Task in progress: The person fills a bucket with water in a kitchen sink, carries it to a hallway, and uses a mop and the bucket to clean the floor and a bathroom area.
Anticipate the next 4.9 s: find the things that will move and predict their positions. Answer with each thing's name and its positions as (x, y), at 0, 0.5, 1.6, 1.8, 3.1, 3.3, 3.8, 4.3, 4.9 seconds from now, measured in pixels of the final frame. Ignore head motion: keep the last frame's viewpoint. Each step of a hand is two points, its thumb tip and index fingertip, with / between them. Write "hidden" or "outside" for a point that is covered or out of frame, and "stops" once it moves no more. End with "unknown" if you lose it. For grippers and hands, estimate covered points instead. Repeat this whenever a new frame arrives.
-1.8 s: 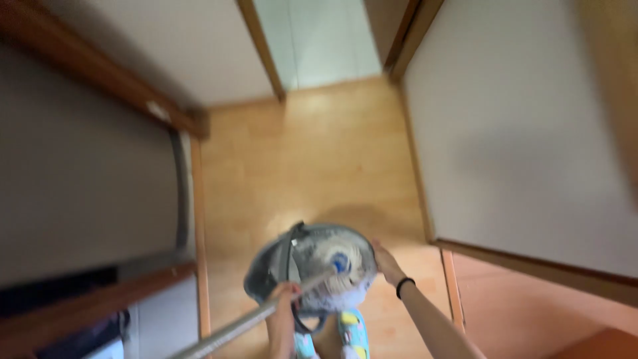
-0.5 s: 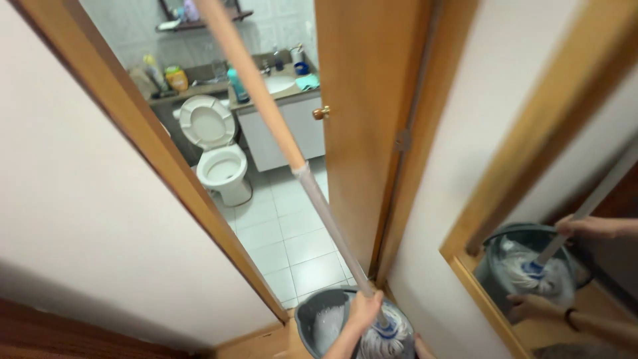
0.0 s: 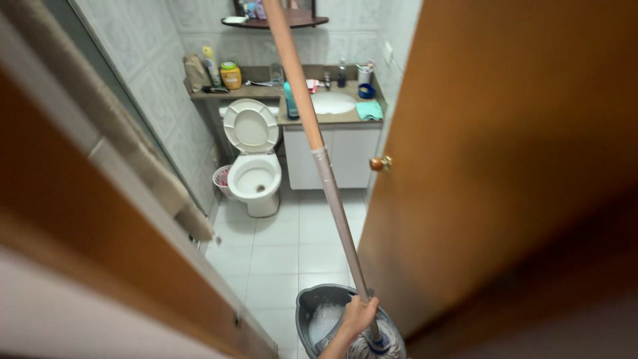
gray mop bucket with wringer: (341, 324) (312, 219) (267, 155) (260, 151) (258, 150) (257, 148) (262, 155) (272, 166) (282, 172)
long-handled string mop: (324, 165) (319, 134) (280, 90) (289, 84) (284, 97) (279, 92) (293, 101) (281, 108) (276, 106)
left hand: (376, 295)/(374, 304) (340, 208)/(339, 218) (282, 139)/(282, 146) (274, 135)/(274, 142) (258, 136)/(259, 140) (256, 138)/(257, 142) (263, 140)/(264, 145) (282, 150)/(280, 157) (292, 177)/(286, 182)

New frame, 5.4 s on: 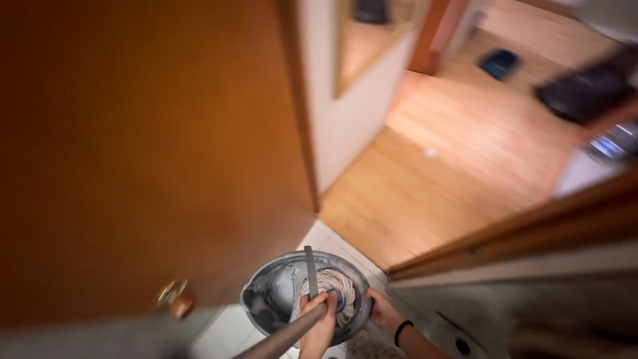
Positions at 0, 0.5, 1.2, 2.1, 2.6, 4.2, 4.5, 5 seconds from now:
gray mop bucket with wringer: (304, 297) (350, 211) (425, 141) (502, 156) (508, 159) (508, 159) (508, 159) hidden
long-handled string mop: (294, 331) (289, 144) (409, 129) (504, 86) (569, 86) outside hidden hidden
left hand: (334, 295)/(330, 299) (374, 186)/(369, 191) (458, 125)/(455, 124) (537, 139)/(528, 141) (571, 120)/(568, 120) unknown
right hand: (363, 294)/(358, 293) (383, 239)/(379, 239) (443, 170)/(441, 170) (507, 178)/(505, 179) (527, 178)/(520, 181) (620, 80)/(628, 88) outside outside

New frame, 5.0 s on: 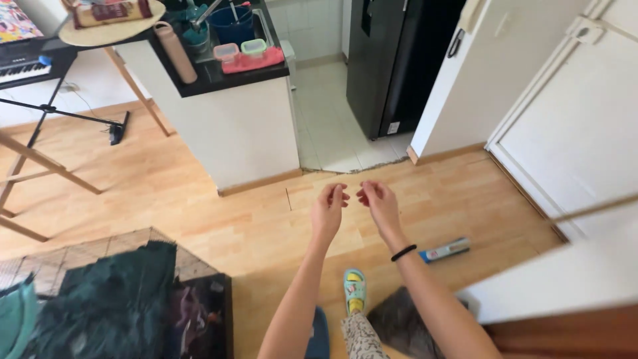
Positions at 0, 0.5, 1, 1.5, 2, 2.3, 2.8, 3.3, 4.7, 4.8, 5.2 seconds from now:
blue plastic bucket with spout: (232, 24) (232, 24) (232, 24) (232, 24) (232, 24) (232, 24) (235, 35) (236, 36) (290, 15) (300, 26) (315, 79)
chrome faucet knob: hidden hidden (194, 30) (194, 30) (193, 45) (192, 49) (194, 35) (194, 35) hidden hidden hidden
left hand: (339, 189)/(345, 189) (294, 70)/(301, 73) (265, 23)/(272, 24) (241, 32)/(243, 35) (227, 38)/(225, 42) (227, 44)/(224, 51) (228, 53)/(229, 62) (241, 51)/(241, 59) (312, 31)/(313, 38) (323, 43)/(325, 49) (345, 93)/(347, 100)
right hand: (367, 184)/(362, 187) (322, 42)/(320, 50) outside outside/(214, 1) (193, 45)/(187, 48) (194, 53)/(191, 52) (240, 28)/(241, 33) (237, 29)/(233, 30) (270, 26)/(264, 31) (276, 40)/(272, 44) (284, 96)/(280, 100)

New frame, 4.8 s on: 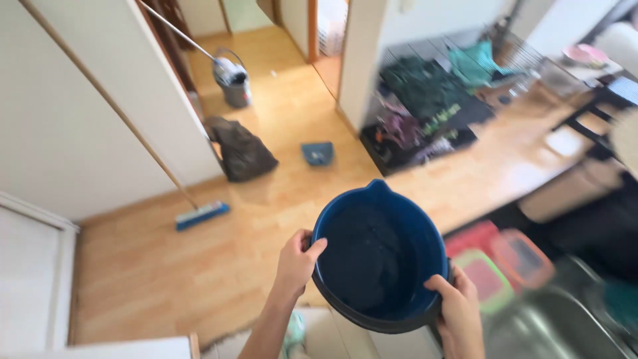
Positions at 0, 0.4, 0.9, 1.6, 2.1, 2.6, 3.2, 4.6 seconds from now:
long-handled string mop: (181, 34) (181, 34) (181, 34) (181, 34) (181, 34) (181, 34) (181, 34) (150, 3)
blue plastic bucket with spout: (379, 257) (324, 154) (311, 96) (272, 50) (267, 59) (273, 81) (290, 91) (279, 69)
left hand: (324, 238)/(320, 236) (282, 154)/(280, 156) (281, 104)/(279, 106) (252, 59)/(250, 62) (253, 68)/(251, 71) (261, 86)/(256, 90) (280, 98)/(276, 100) (154, 37)/(155, 40)
right hand: (429, 279)/(432, 264) (364, 169)/(366, 162) (339, 98)/(340, 94) (294, 49)/(293, 47) (283, 53)/(282, 52) (286, 75)/(285, 74) (301, 88)/(302, 86) (150, 0)/outside

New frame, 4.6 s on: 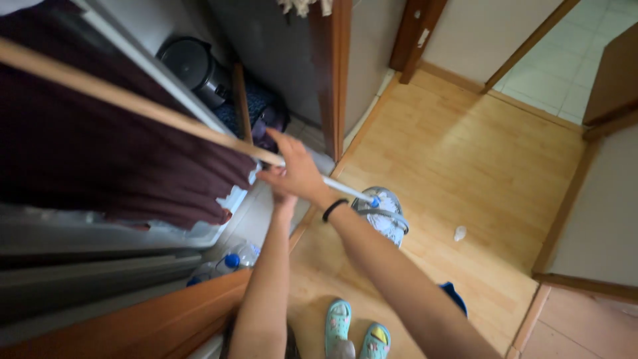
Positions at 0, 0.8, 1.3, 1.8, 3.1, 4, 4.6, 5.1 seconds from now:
long-handled string mop: (271, 160) (505, 152) outside hidden (382, 221) (296, 263) (303, 268) (303, 268)
blue plastic bucket with spout: (454, 297) (454, 297) (454, 297) (454, 297) (454, 297) (454, 297) (454, 297) (433, 323)
left hand: (273, 162)/(278, 157) (370, 219)/(367, 200) (421, 260)/(416, 219) outside/(578, 269) (401, 230)/(392, 213) (304, 265)/(286, 267) (400, 317)/(397, 315) (405, 305)/(402, 300)
right hand: (260, 175)/(270, 133) (513, 105)/(503, 131) unknown

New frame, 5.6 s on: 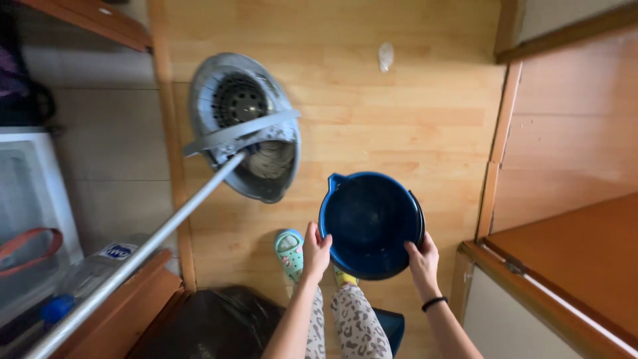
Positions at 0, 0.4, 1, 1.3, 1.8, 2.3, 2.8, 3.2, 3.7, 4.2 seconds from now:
blue plastic bucket with spout: (371, 225) (333, 220) (321, 199) (321, 198) (318, 199) (318, 203) (318, 198) (314, 195) (305, 193) (302, 194)
left hand: (330, 235)/(321, 233) (293, 232)/(282, 232) (276, 209)/(267, 199) (274, 203)/(268, 190) (271, 207)/(266, 193) (273, 210)/(267, 195) (274, 204)/(271, 191) (274, 213)/(269, 203) (290, 232)/(269, 217) (290, 226)/(258, 209)
right hand: (407, 242)/(409, 229) (378, 233)/(382, 226) (367, 212)/(370, 209) (364, 215)/(367, 214) (360, 217)/(364, 216) (360, 220)/(363, 220) (354, 201)/(355, 212) (351, 188)/(352, 205) (346, 176)/(350, 195) (336, 159)/(345, 180)

